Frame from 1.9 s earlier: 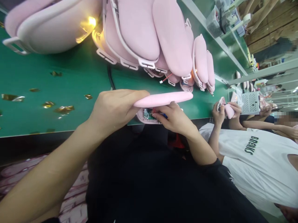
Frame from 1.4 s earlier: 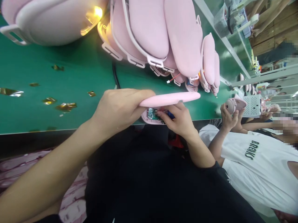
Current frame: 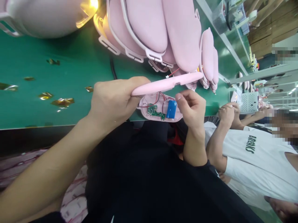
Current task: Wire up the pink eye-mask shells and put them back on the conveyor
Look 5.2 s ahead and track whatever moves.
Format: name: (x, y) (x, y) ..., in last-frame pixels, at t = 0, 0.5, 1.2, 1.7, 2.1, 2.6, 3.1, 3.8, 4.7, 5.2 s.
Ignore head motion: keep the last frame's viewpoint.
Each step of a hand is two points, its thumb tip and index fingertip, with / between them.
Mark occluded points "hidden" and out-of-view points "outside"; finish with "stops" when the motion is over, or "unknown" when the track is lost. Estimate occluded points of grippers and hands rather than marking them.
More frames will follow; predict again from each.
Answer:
pink eye-mask shell: (164, 94) (163, 94) (164, 95) (166, 96) (168, 96) (168, 95) (170, 96) (163, 93) (163, 90) (163, 80)
left hand: (142, 85)/(148, 85) (139, 87)/(150, 86) (140, 87)/(148, 88) (144, 89)/(150, 91) (146, 92)/(153, 88) (145, 92)/(154, 90) (142, 90)/(151, 88) (144, 88)/(147, 90) (150, 83)/(144, 86) (145, 79)/(138, 88)
right hand: (169, 95)/(170, 102) (157, 106)/(153, 107) (155, 108)/(153, 108) (157, 109)/(156, 112) (158, 104)/(160, 110) (160, 103)/(161, 110) (162, 106)/(164, 113) (161, 106)/(157, 112) (145, 98)/(144, 104) (142, 98)/(140, 107)

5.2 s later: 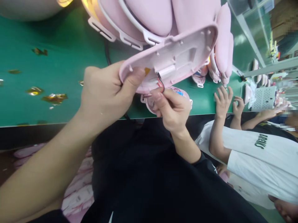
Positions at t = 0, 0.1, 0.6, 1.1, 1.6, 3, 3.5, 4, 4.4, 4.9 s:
pink eye-mask shell: (169, 71) (166, 84) (179, 86) (173, 90) (171, 92) (170, 87) (171, 91) (170, 92) (171, 90) (171, 89)
left hand: (146, 69)/(139, 81) (147, 69)/(141, 75) (153, 100)/(167, 85) (143, 100)/(158, 87) (143, 109)/(160, 93) (151, 114)/(154, 89) (147, 104)/(160, 90) (145, 104)/(157, 90) (145, 103)/(160, 88) (146, 100)/(157, 87)
right hand: (142, 92)/(141, 103) (143, 92)/(142, 103) (158, 98)/(157, 100) (151, 99)/(147, 101) (153, 106)/(147, 110) (153, 114)/(149, 114) (166, 112)/(165, 113) outside/(264, 9) (157, 116)/(154, 120) (158, 116)/(158, 113)

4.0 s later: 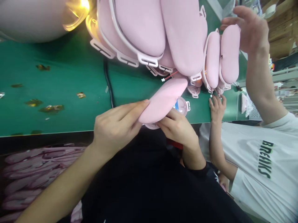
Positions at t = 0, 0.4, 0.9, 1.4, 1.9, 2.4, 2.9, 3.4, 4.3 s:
pink eye-mask shell: (164, 103) (164, 103) (162, 103) (160, 102) (155, 101) (154, 99) (154, 98) (158, 101) (157, 103)
left hand: (139, 115)/(150, 103) (139, 115)/(152, 102) (140, 112)/(150, 101) (132, 129)/(141, 127) (136, 130)/(136, 132) (132, 123)/(138, 121) (130, 122)/(136, 120) (139, 124)/(143, 125) (144, 124)/(146, 123)
right hand: (251, 2)/(247, 35) (150, 127)/(147, 130) (149, 128)/(150, 125) (148, 122)/(150, 124) (144, 131)/(142, 128) (145, 119)/(139, 118) (145, 122)/(137, 120) (149, 122)/(139, 124) (161, 117)/(157, 119)

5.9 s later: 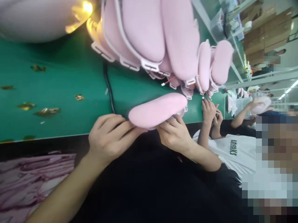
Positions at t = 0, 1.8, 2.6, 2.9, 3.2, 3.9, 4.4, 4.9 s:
pink eye-mask shell: (158, 111) (230, 118) stops
pink eye-mask shell: hidden outside (162, 120) (167, 120) (164, 116) (160, 115) stops
left hand: (142, 130)/(143, 132) outside (154, 135)/(158, 109) (155, 127)/(159, 108) (155, 111)/(150, 100) (153, 110)/(148, 100) (152, 111)/(150, 101) (155, 112)/(149, 101)
right hand: (159, 126)/(155, 129) (173, 122)/(176, 116) (174, 120)/(174, 108) (185, 129)/(183, 107) (179, 119)/(191, 110) (176, 118)/(171, 116) (172, 116)/(167, 116) (171, 113)/(167, 112)

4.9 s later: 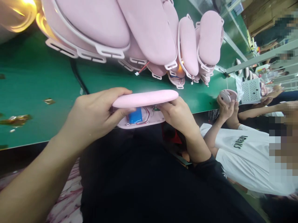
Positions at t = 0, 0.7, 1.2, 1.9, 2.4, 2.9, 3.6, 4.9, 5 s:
pink eye-mask shell: (145, 107) (148, 106) (149, 106) (150, 105) (152, 105) (152, 106) (146, 105) (149, 107) (148, 108)
left hand: (132, 103)/(130, 93) (131, 104)/(133, 95) (131, 103)/(131, 94) (130, 104)/(131, 95) (131, 104)/(131, 95) (131, 104)/(132, 95) (132, 106)/(130, 95) (131, 109)/(131, 96) (131, 110)/(131, 95)
right hand: (159, 104)/(156, 105) (159, 105)/(152, 102) (160, 103)/(154, 101) (161, 103)/(157, 104) (164, 105)/(156, 104) (159, 114)/(154, 106) (154, 110)/(153, 114) (161, 105)/(154, 105) (160, 107)/(153, 107)

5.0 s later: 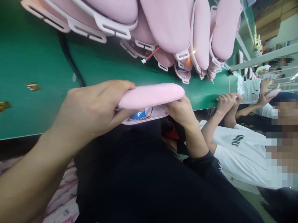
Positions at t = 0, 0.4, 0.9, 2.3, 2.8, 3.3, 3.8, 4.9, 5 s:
pink eye-mask shell: (150, 102) (147, 101) (143, 101) (232, 102) stops
pink eye-mask shell: (226, 28) (226, 28) (226, 28) (226, 28) (223, 36) (222, 90) (156, 107) (148, 102) (147, 101)
left hand: (135, 104)/(135, 86) (134, 103)/(134, 86) (135, 101)/(134, 85) (191, 107)/(203, 90) (217, 64)/(227, 44) (201, 102)/(235, 102) (136, 120)/(149, 102) (123, 83)/(129, 80) (124, 83)/(129, 78)
right hand: (164, 101)/(156, 101) (165, 100)/(158, 101) (164, 100)/(158, 101) (193, 102)/(185, 103) (160, 126)/(161, 124) (160, 129)/(159, 124) (169, 112)/(171, 98) (174, 107)/(167, 107) (173, 104)/(165, 105)

